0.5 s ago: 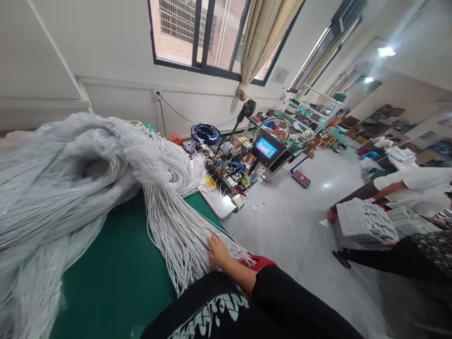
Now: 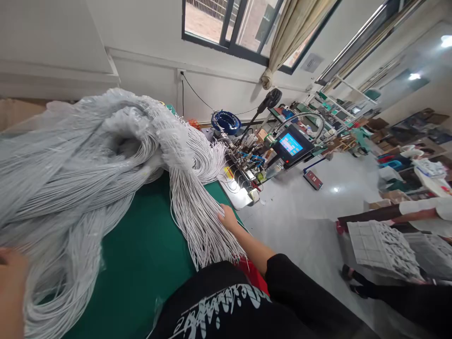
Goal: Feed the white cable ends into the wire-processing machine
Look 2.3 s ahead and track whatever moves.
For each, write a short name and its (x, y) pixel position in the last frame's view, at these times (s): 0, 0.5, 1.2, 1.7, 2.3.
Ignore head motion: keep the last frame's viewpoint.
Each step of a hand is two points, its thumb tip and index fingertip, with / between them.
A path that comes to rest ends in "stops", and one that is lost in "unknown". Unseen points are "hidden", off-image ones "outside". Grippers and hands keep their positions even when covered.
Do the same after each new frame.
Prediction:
bundle of white cables: (198, 212) (192, 200) (202, 188) (215, 190) (221, 198)
right hand: (218, 214)/(219, 205) (181, 174)/(188, 167) (202, 178)/(200, 171) (230, 214)/(230, 207) (261, 221)/(257, 210)

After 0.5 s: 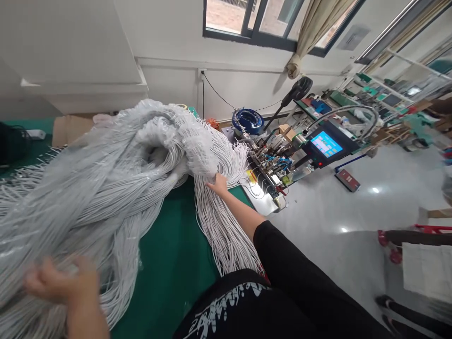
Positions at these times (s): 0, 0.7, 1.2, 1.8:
bundle of white cables: (218, 209) (229, 200) (242, 202) (248, 210)
left hand: (99, 253)/(66, 244) (234, 187)/(235, 188) (245, 187)/(245, 189) (253, 236)/(253, 235)
right hand: (206, 183)/(213, 175) (229, 190)/(226, 181) (257, 227)/(257, 218) (297, 243)/(291, 228)

